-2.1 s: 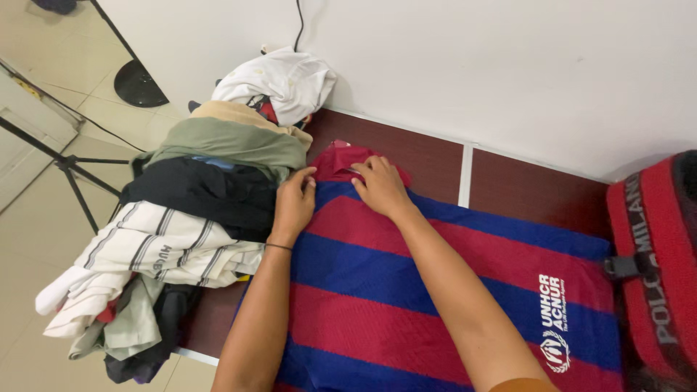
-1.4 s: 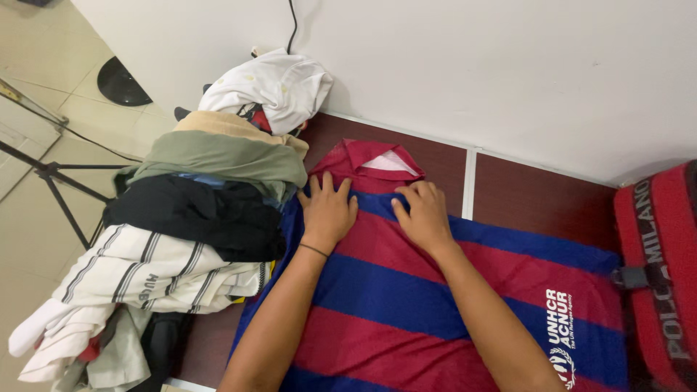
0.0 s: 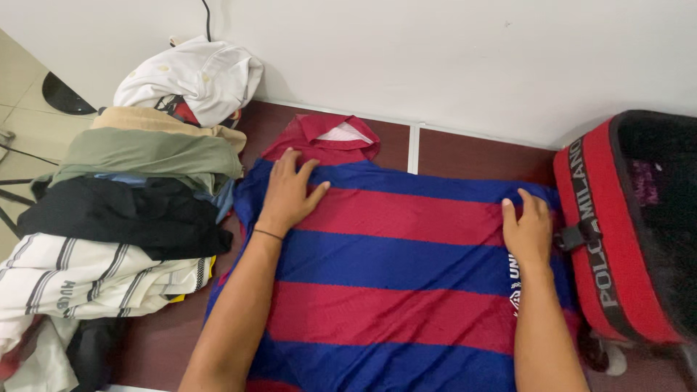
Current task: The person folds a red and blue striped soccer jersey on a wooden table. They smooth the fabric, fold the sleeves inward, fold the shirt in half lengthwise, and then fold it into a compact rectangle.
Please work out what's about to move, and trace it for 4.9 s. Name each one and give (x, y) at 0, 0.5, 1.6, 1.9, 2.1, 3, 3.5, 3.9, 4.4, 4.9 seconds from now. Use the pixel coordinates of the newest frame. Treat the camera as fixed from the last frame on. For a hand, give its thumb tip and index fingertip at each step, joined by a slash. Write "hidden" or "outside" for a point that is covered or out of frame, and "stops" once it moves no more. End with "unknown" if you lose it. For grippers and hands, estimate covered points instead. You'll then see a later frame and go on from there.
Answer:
red and blue striped soccer jersey: (397, 272) (390, 278) (373, 270) (375, 270) (376, 270) (384, 273) (385, 273) (383, 263) (385, 253) (385, 260)
left hand: (326, 185)/(317, 160) (321, 193)/(312, 159) (250, 166)/(246, 154) (264, 169)/(249, 164) (263, 159)/(256, 159) (252, 178)/(252, 166) (291, 158)/(290, 158) (290, 159)/(282, 140) (273, 157)/(268, 142) (277, 157)/(265, 142)
right hand: (506, 202)/(522, 190) (505, 219)/(521, 198) (314, 158)/(320, 130) (310, 161)/(313, 147) (271, 197)/(272, 177) (278, 195)/(280, 169) (342, 176)/(346, 162) (342, 179)/(349, 151) (334, 128)/(345, 112) (342, 99)/(343, 105)

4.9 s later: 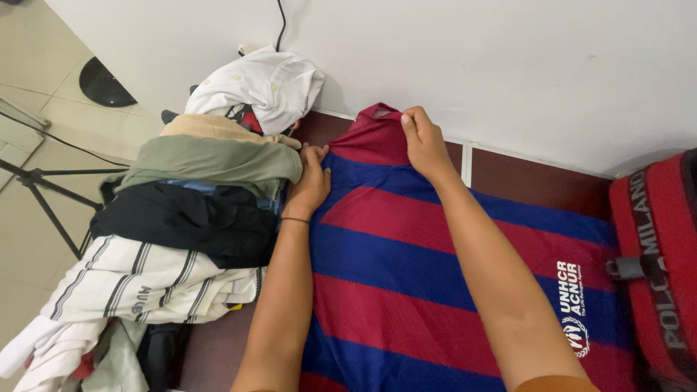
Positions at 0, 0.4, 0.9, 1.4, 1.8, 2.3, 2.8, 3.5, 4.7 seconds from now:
red and blue striped soccer jersey: (436, 283) (433, 300) (428, 302) (432, 301) (431, 298) (432, 299) (430, 299) (429, 298) (435, 297)
left hand: (329, 169)/(319, 155) (324, 170)/(331, 157) (369, 179)/(343, 176) (358, 164)/(353, 164) (360, 188)/(345, 166) (346, 182)/(338, 157) (348, 165)/(339, 178) (332, 177)/(320, 162) (363, 185)/(354, 159)
right hand: (406, 119)/(404, 124) (364, 229)/(367, 191) (430, 196)/(431, 195) (418, 204)/(424, 180) (419, 176)/(421, 198) (412, 186)/(416, 193) (408, 176)/(417, 197) (408, 185)/(417, 176) (378, 194)/(392, 164)

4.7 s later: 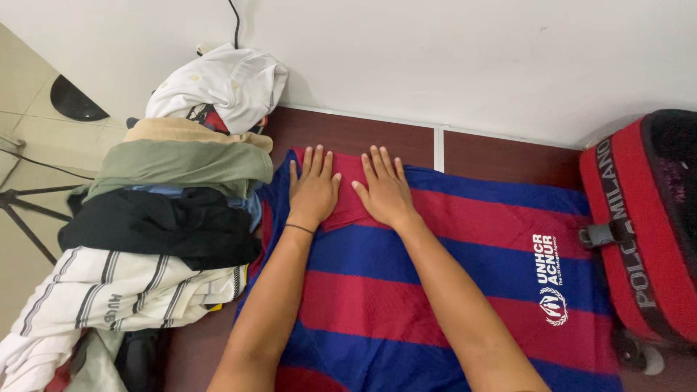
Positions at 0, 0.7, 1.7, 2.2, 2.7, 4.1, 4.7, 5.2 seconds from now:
red and blue striped soccer jersey: (419, 281) (416, 285) (412, 252) (414, 254) (414, 253) (414, 246) (410, 259) (409, 255)
left hand: (340, 177)/(328, 152) (361, 194)/(352, 165) (348, 165)/(339, 136) (352, 168)/(342, 141) (329, 163)/(321, 140) (309, 120)/(310, 118) (292, 169)/(293, 166) (309, 175)/(304, 179)
right hand: (355, 184)/(366, 154) (475, 192)/(491, 177) (494, 162)/(505, 142) (505, 165)/(521, 145) (500, 165)/(508, 145) (537, 169)/(532, 159) (550, 202)/(538, 196) (553, 217)/(543, 207)

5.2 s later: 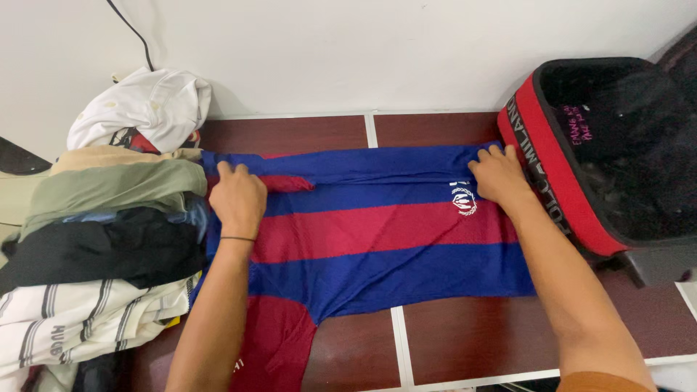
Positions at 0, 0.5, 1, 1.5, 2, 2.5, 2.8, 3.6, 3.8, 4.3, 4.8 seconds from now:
left hand: (249, 176)/(245, 180) (337, 178)/(334, 174) (336, 174)/(335, 171) (335, 174)/(333, 170) (336, 163)/(329, 165) (336, 185)/(330, 176) (318, 166)/(321, 158) (324, 183)/(324, 176) (325, 181)/(322, 174) (318, 186)/(319, 178) (311, 184)/(323, 179)
right hand: (483, 175)/(474, 168) (403, 177)/(400, 171) (419, 176)/(426, 168) (452, 165)/(447, 166) (461, 147)/(454, 135) (472, 173)/(460, 153) (480, 135)/(479, 129) (471, 167)/(469, 158) (458, 170)/(461, 165) (481, 161)/(479, 156) (476, 176)/(477, 173)

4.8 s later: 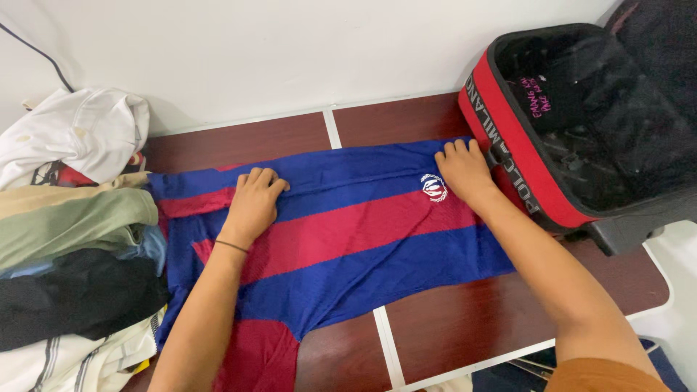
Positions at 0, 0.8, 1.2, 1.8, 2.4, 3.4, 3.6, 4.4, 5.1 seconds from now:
left hand: (273, 196)/(286, 189) (307, 159)/(299, 156) (296, 172)/(282, 159) (275, 187)/(250, 159) (254, 193)/(229, 161) (389, 151)/(381, 142) (390, 156)/(383, 135) (386, 175)/(375, 142) (251, 185)/(218, 162)
right hand: (447, 164)/(447, 161) (446, 163)/(447, 160) (446, 161)/(448, 159) (384, 167)/(377, 151) (420, 147)/(426, 131) (444, 145)/(446, 127) (447, 150)/(448, 127) (407, 159)/(417, 136) (428, 152)/(443, 133)

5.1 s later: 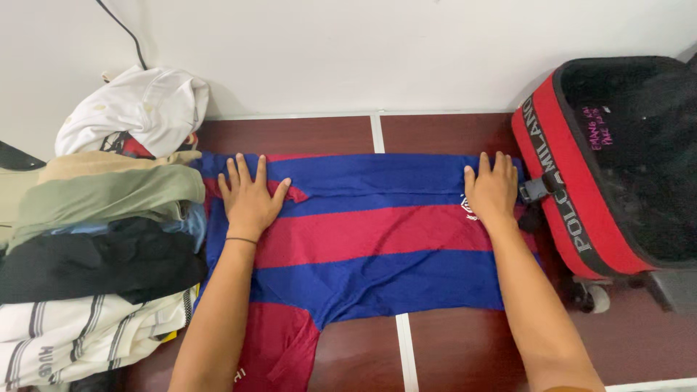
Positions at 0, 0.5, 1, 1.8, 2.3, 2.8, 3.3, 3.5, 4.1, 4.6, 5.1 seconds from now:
red and blue striped soccer jersey: (359, 234) (364, 219) (364, 218) (366, 216) (366, 217) (365, 217) (362, 219) (363, 219) (360, 181) (365, 177) (356, 180)
left hand: (288, 182)/(260, 155) (295, 161)/(269, 136) (292, 157)/(273, 133) (224, 137)/(217, 125) (252, 140)/(248, 131) (259, 152)/(235, 130) (259, 155)/(236, 134) (297, 174)/(278, 151) (298, 142)/(278, 122) (346, 188)/(332, 167) (349, 224)/(342, 204)
right hand: (468, 170)/(486, 153) (471, 159)/(491, 138) (356, 164)/(358, 143) (321, 173)/(318, 151) (320, 174)/(317, 150) (350, 171)/(360, 142) (450, 164)/(466, 140) (435, 167)/(446, 147) (428, 129)/(436, 110) (403, 177)/(410, 157) (402, 240)/(396, 233)

